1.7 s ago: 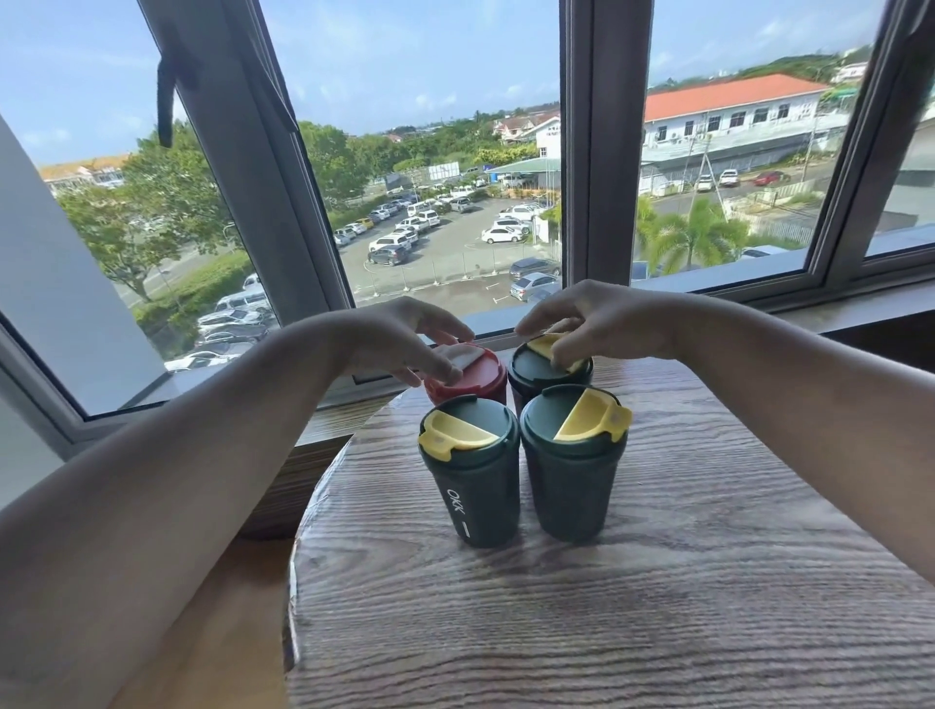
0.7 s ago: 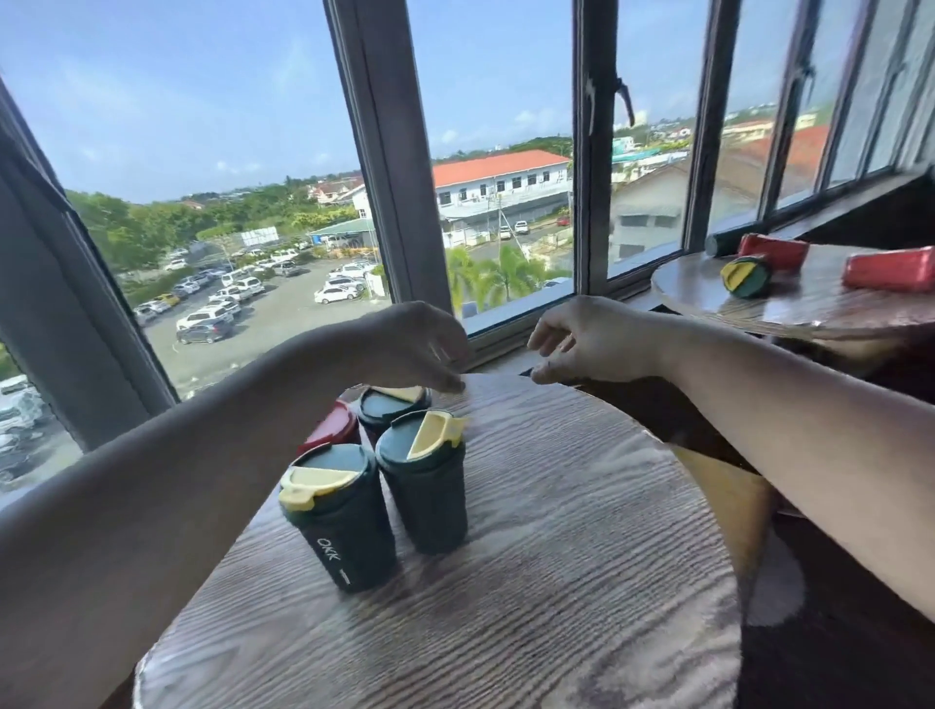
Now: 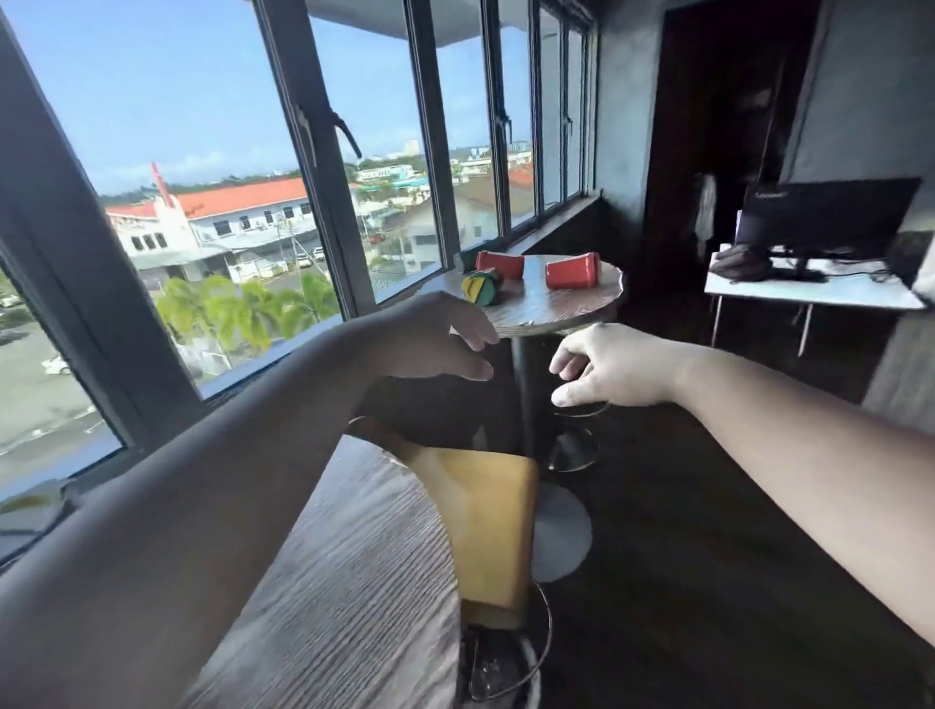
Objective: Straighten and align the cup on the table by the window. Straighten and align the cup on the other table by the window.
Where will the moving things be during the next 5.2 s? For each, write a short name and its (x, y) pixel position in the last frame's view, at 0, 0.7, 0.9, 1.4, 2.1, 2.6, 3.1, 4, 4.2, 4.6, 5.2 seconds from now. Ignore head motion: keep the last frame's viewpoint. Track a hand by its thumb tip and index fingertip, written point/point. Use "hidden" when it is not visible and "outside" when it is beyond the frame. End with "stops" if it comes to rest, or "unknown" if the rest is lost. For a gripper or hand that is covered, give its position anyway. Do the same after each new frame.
green cup with yellow lid flap: (481, 287) (481, 287) (481, 287) (481, 287) (481, 287) (485, 274) (495, 271) (483, 273) (484, 271) (486, 270) (485, 263)
left hand: (496, 370)/(504, 342) (565, 308)/(559, 290) (539, 302)/(534, 287) (497, 276)/(489, 262) (504, 291)/(472, 275) (504, 272)/(477, 251) (509, 259)/(483, 247) (485, 262)/(467, 255) (490, 257)/(468, 253) (494, 259)/(467, 258) (563, 261)/(539, 251)
right hand: (559, 397)/(560, 373) (616, 305)/(610, 296) (589, 294)/(584, 285) (533, 265)/(527, 258) (504, 271)/(484, 264) (506, 267)/(489, 257) (510, 249)/(496, 242) (497, 254)/(480, 246) (497, 254)/(480, 247) (502, 254)/(487, 247) (563, 251)/(551, 247)

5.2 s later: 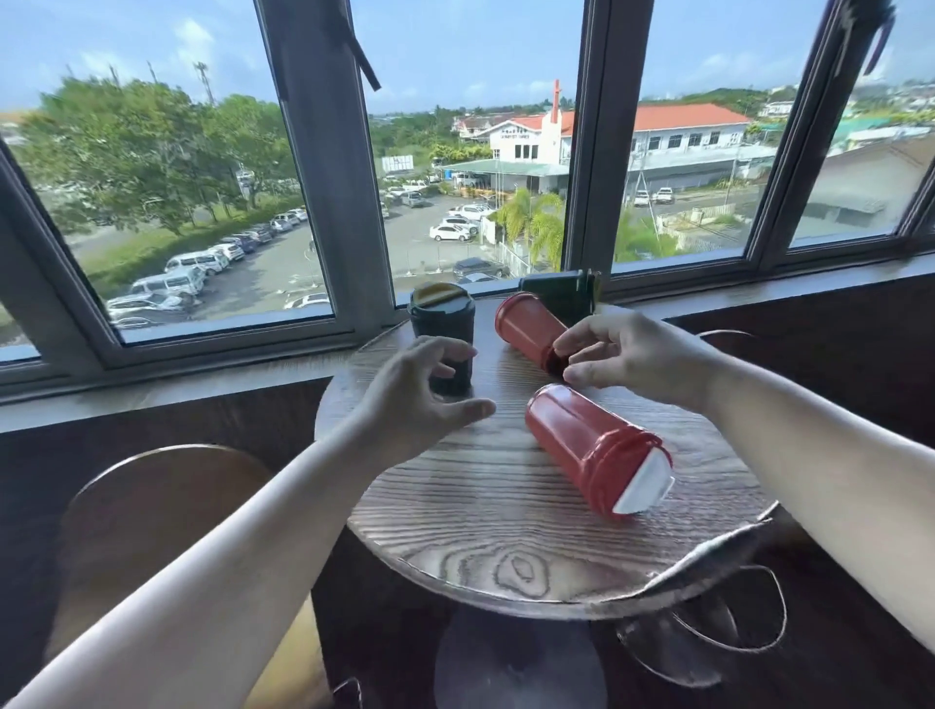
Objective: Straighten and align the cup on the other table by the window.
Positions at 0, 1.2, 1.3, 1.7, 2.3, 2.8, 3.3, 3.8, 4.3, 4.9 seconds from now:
red cup with white lid flap: (598, 449) (566, 381) (561, 378) (544, 380) (522, 392) (521, 400) stops
left hand: (506, 412)/(485, 356) (559, 348)/(563, 340) (557, 342)/(554, 330) (570, 385)/(536, 329) (532, 395)/(504, 332) (547, 339)/(508, 297) (570, 261)/(551, 239) (554, 297)/(531, 268) (532, 316)/(508, 294) (532, 287)/(528, 270)
right hand: (573, 380)/(563, 355) (592, 335)/(605, 338) (587, 333)/(593, 331) (576, 373)/(571, 327) (565, 375)/(554, 334) (585, 376)/(562, 332) (594, 316)/(580, 302) (561, 312)/(548, 297) (543, 318)/(522, 294) (555, 312)/(546, 259)

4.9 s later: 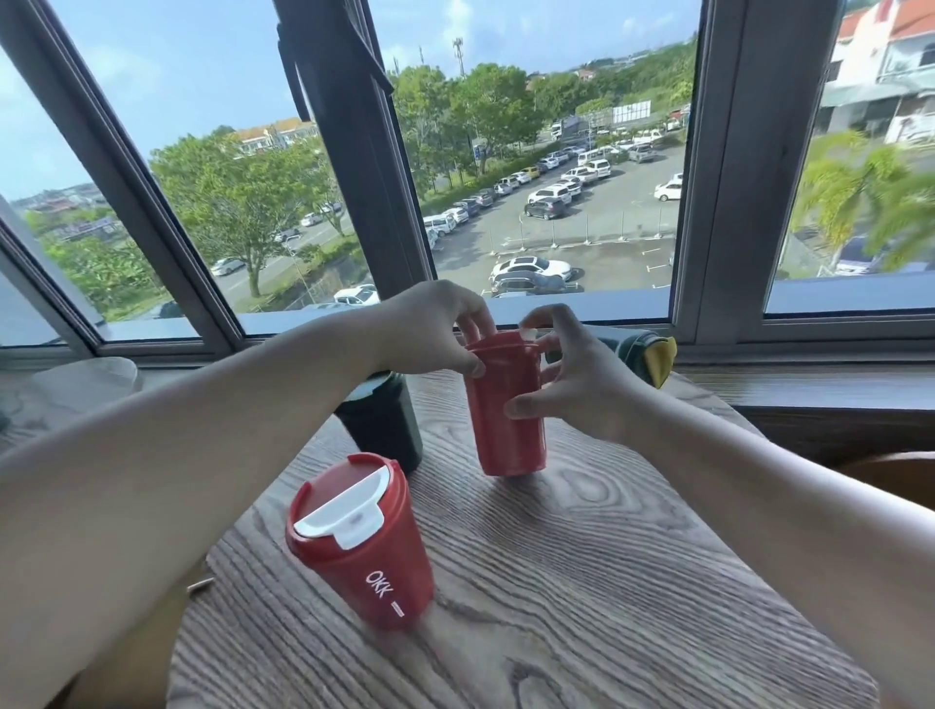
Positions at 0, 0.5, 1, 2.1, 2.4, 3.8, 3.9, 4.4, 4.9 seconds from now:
red cup with white lid flap: (505, 403) (499, 434) stops
green cup with yellow lid flap: (625, 355) (625, 355) (625, 355) (617, 363) (617, 367) (566, 327) (557, 326) (468, 329) (451, 346)
left hand: (486, 372)/(493, 345) (489, 418)/(508, 352) (503, 404)/(510, 352) (643, 365)/(621, 325) (624, 355)/(604, 343) (550, 325)/(537, 284) (539, 326)/(526, 283) (448, 352)/(440, 303) (437, 375)/(431, 321)
right hand: (508, 415)/(522, 332) (497, 440)/(523, 377) (521, 438)/(540, 356) (653, 379)/(652, 331) (644, 361)/(640, 335) (557, 336)/(566, 269) (547, 335)/(552, 271) (472, 343)/(467, 309) (459, 367)/(453, 317)

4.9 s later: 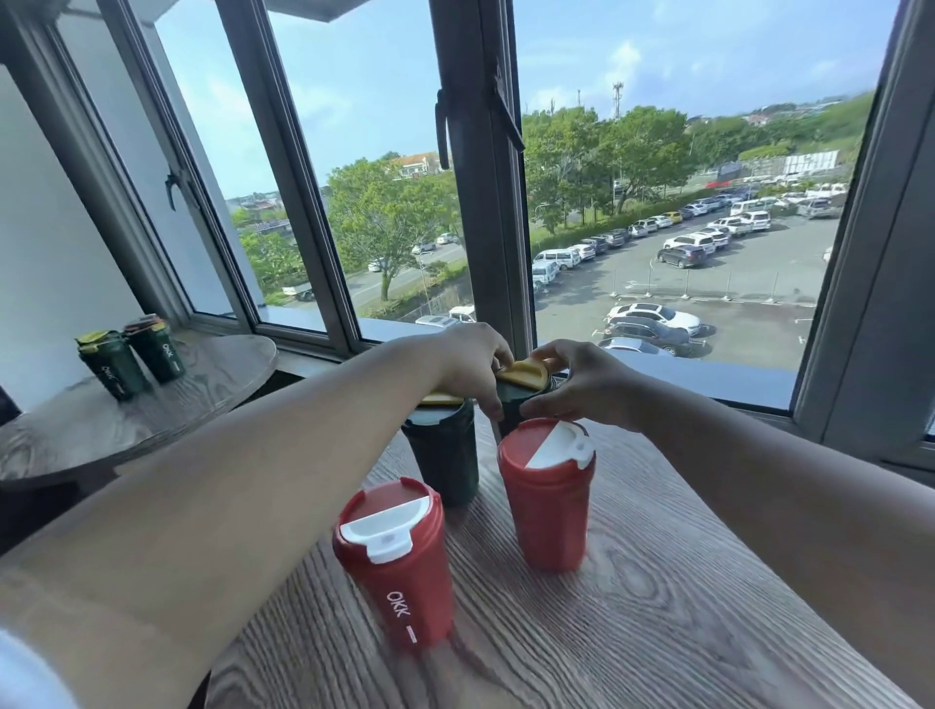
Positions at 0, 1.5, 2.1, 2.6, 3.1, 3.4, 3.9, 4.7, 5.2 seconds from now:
green cup with yellow lid flap: (444, 449) (441, 432) (443, 430) (425, 418) stops
red cup with white lid flap: (396, 563) (396, 563) (396, 563) (396, 563) (406, 558) (405, 535) (417, 512) (430, 494) (433, 483)
red cup with white lid flap: (548, 493) (548, 493) (548, 493) (548, 493) (547, 497) (529, 505) (513, 505) (510, 498) (511, 489)
green cup with yellow lid flap: (522, 393) (507, 425) (503, 426) (499, 409) stops
left hand: (503, 418)/(511, 364) (449, 426)/(465, 368) (451, 423)/(464, 373) (434, 433)/(445, 395) (421, 562)/(445, 490) (406, 538)/(437, 476) (410, 515)/(442, 460) (437, 487)/(405, 437) (440, 466)/(411, 424)
right hand: (526, 415)/(533, 364) (503, 415)/(499, 370) (501, 419)/(497, 370) (506, 407)/(513, 372) (509, 493)/(523, 440) (491, 506)/(502, 449) (471, 501)/(487, 441) (481, 500)/(492, 438) (477, 485)/(498, 425)

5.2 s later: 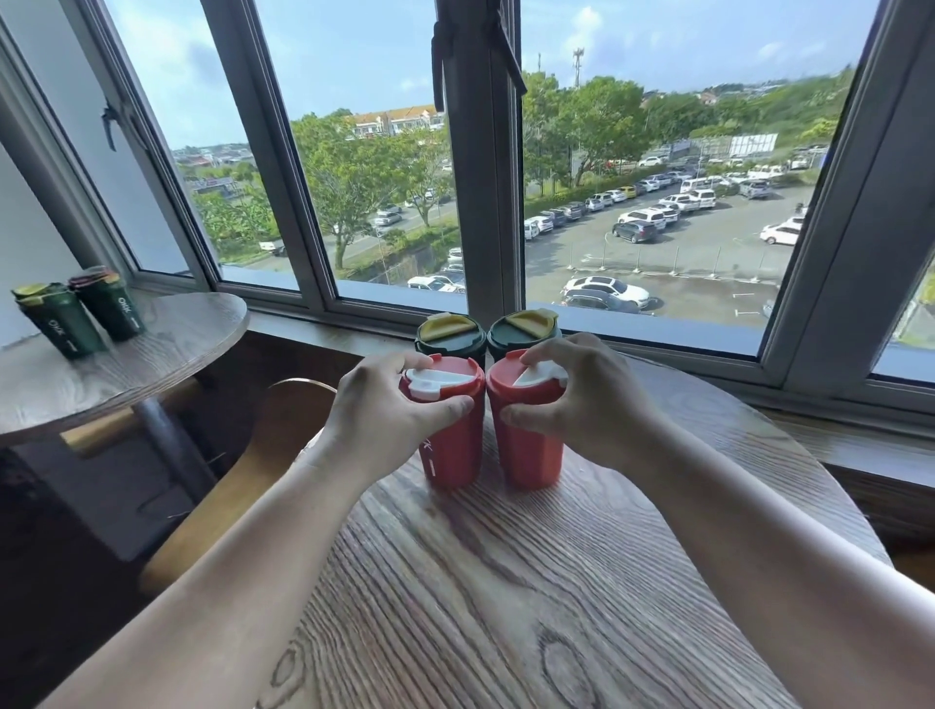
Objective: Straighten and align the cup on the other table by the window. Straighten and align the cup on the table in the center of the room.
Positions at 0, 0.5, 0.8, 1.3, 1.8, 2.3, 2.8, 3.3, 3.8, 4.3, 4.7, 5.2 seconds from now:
left hand: (467, 397)/(431, 361) (465, 395)/(430, 360) (465, 398)/(431, 358) (431, 412)/(398, 349) (419, 502)/(364, 420) outside unknown
right hand: (505, 413)/(519, 358) (502, 416)/(516, 360) (500, 414)/(514, 358) (517, 410)/(541, 350) (549, 476)/(557, 401) outside unknown

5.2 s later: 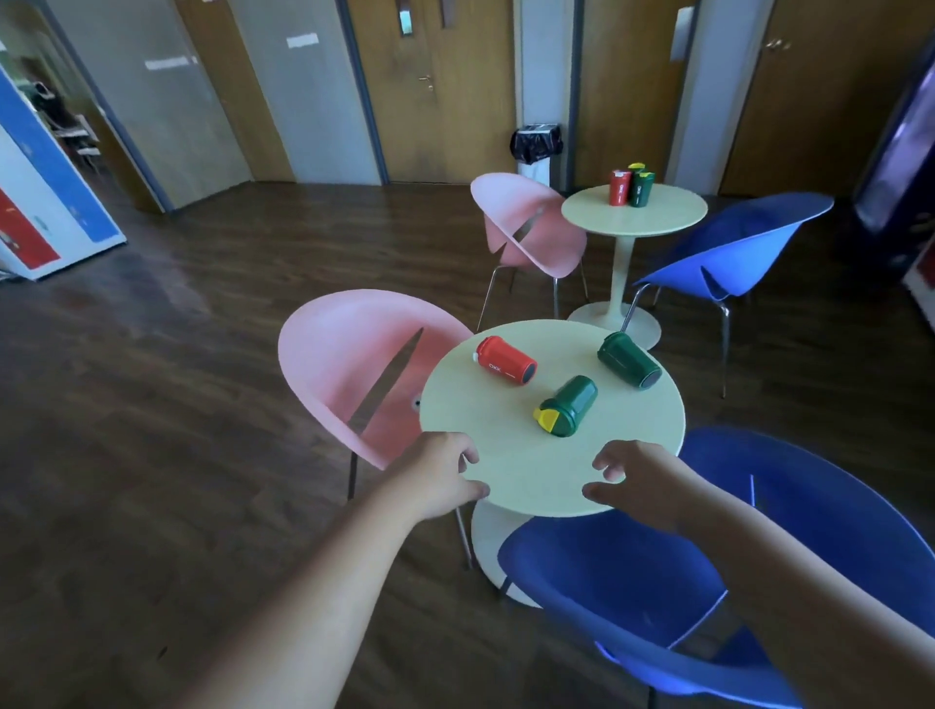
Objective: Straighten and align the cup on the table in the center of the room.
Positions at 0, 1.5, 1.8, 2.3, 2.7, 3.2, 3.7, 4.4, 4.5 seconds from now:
green cup with yellow lid flap: (567, 405) (567, 405) (567, 405) (571, 404) (573, 405) (576, 404) (583, 387) (581, 382) (576, 383)
left hand: (490, 487)/(475, 458) (502, 366)/(501, 357) (524, 384)/(532, 372) (540, 412)/(558, 394) (541, 414)/(558, 395) (561, 378)/(566, 373) (568, 366)/(576, 357) (566, 379)/(570, 360) (563, 379)/(557, 367)
right hand: (583, 485)/(595, 469) (552, 387)/(567, 382) (557, 402)/(576, 391) (554, 420)/(576, 406) (568, 419)/(583, 405) (584, 405)/(600, 388) (583, 390)/(606, 375) (584, 389)/(604, 366) (594, 391)/(609, 371)

